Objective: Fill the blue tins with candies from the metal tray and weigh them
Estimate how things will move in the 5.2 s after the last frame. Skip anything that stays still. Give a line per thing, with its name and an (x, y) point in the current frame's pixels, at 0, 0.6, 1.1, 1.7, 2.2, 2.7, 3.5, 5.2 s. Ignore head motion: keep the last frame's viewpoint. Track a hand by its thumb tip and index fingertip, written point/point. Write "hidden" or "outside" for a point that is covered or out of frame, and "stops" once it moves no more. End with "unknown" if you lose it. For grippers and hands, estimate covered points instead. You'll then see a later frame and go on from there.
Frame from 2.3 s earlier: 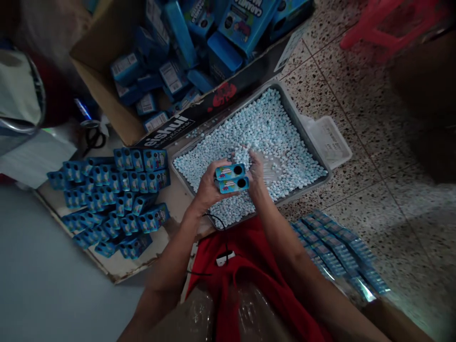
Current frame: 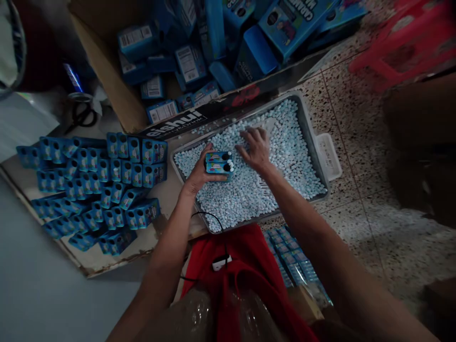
pair of blue candy tins: (219, 163) (207, 189) (204, 188) (202, 180) (201, 186) (207, 183) (196, 192) (157, 196)
handful of pale blue candies: hidden (233, 172) (212, 186) hidden hidden hidden hidden hidden
left hand: (227, 178)/(216, 149) (215, 205)/(201, 179) (210, 197)/(197, 178) (209, 193)/(192, 174) (206, 202)/(192, 179) (212, 194)/(200, 177) (204, 211)/(188, 186) unknown
right hand: (233, 147)/(237, 136) (237, 154)/(229, 163) (225, 170)/(211, 180) (218, 183)/(212, 188) (221, 183)/(221, 174) unknown

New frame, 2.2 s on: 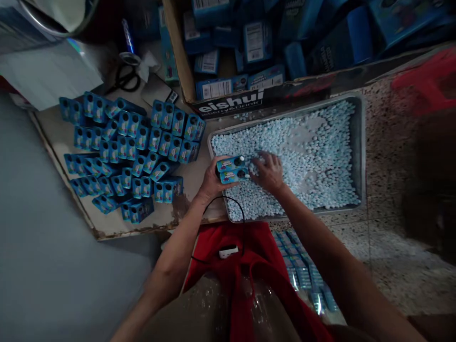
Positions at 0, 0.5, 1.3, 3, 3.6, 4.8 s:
pair of blue candy tins: (233, 170) (238, 170) (227, 175) (182, 172) stops
blue candy tin: hidden hidden hidden hidden (209, 102) (209, 165)
blue candy tin: hidden hidden hidden outside (278, 121) (219, 173)

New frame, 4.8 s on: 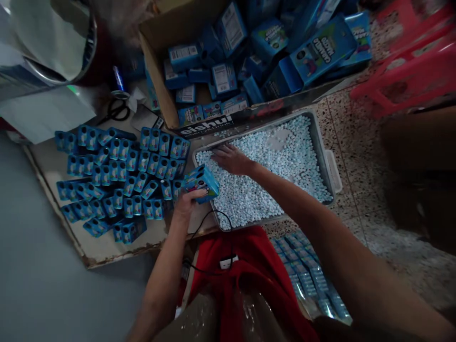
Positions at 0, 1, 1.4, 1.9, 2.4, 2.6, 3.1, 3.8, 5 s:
blue candy tin: (196, 180) (236, 174) (237, 175) (236, 175) (237, 174) (227, 165) (234, 173) (241, 169) (221, 173)
blue candy tin: (205, 186) (249, 176) (241, 184) (240, 184) (240, 182) (231, 174) (243, 179) (245, 180) (225, 182)
handful of pale blue candies: hidden hidden (272, 171) (269, 176) hidden hidden hidden (276, 179) hidden
left hand: (206, 186)/(203, 182) (249, 185)/(246, 172) (243, 192)/(234, 172) (247, 192)/(239, 171) (248, 188)/(237, 167) (240, 184)/(225, 166) (254, 182)/(239, 170) (249, 187)/(238, 165) (231, 190)/(218, 170)

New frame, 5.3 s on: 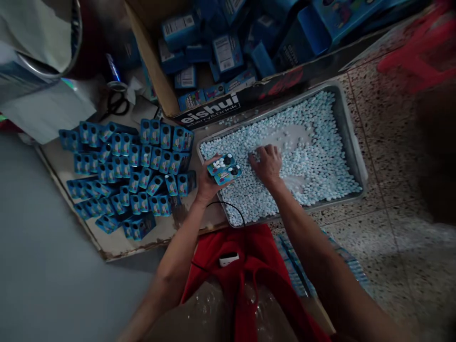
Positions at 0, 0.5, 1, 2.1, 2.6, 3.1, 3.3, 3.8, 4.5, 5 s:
blue candy tin: (222, 165) (227, 172) (237, 169) (82, 271) (81, 248) (80, 231) stops
blue candy tin: (227, 175) (231, 181) (240, 179) (90, 279) (90, 250) (89, 229) stops
blue candy tin: hidden hidden hidden hidden hidden (162, 63) (161, 58) (186, 60) (219, 155) (226, 178)
blue candy tin: hidden hidden hidden hidden hidden hidden (255, 59) (250, 83) (253, 144) (258, 162)
left hand: (233, 184)/(219, 160) (228, 184)/(225, 164) (239, 188)/(232, 164) (102, 260)/(89, 271) unknown
right hand: (247, 154)/(253, 155) (276, 149)/(269, 158) (274, 140)/(264, 160) (273, 171)/(279, 167) (246, 145)/(255, 142) (252, 78)/(260, 71) (249, 71)/(260, 66) (255, 102)/(260, 91) (257, 160)/(263, 144) (261, 161)/(254, 148)

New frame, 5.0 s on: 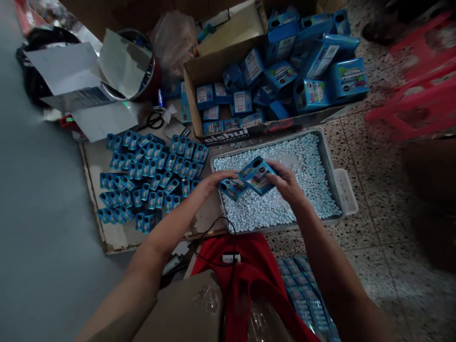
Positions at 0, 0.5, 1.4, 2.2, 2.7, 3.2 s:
blue candy tin: (232, 187) (234, 185) (235, 182) (224, 189) (244, 186) (265, 189)
blue candy tin: (259, 176) (246, 190) (241, 186) (227, 197) (246, 192) (266, 199)
left hand: (238, 176)/(237, 173) (236, 161)/(240, 170) (241, 195)/(231, 173) (229, 203)/(225, 185) (251, 199)/(246, 178) (267, 208)/(269, 185)
right hand: (260, 175)/(256, 166) (252, 180)/(245, 181) (243, 192)/(242, 175) (238, 176)/(233, 173) (260, 183)/(257, 176) (265, 173)/(250, 171)

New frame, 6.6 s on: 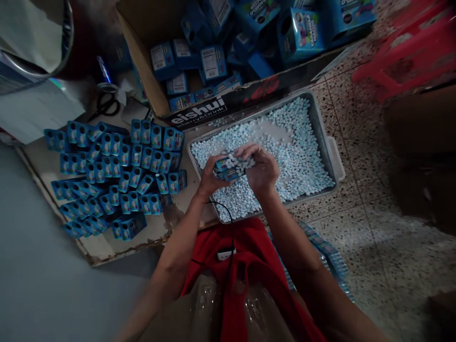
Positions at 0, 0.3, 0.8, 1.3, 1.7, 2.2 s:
blue candy tin: (228, 165) (225, 162) (227, 174) (216, 166) (222, 163) (224, 167)
blue candy tin: (232, 174) (229, 171) (231, 187) (222, 175) (227, 173) (228, 175)
left hand: (233, 179)/(225, 158) (232, 181)/(221, 157) (233, 191)/(224, 167) (226, 177)/(210, 160) (232, 178)/(217, 161) (231, 176)/(220, 159)
right hand: (264, 147)/(244, 161) (235, 185)/(239, 156) (222, 182)/(223, 165) (231, 180)/(233, 169) (254, 151)/(254, 155) (255, 163)/(236, 170)

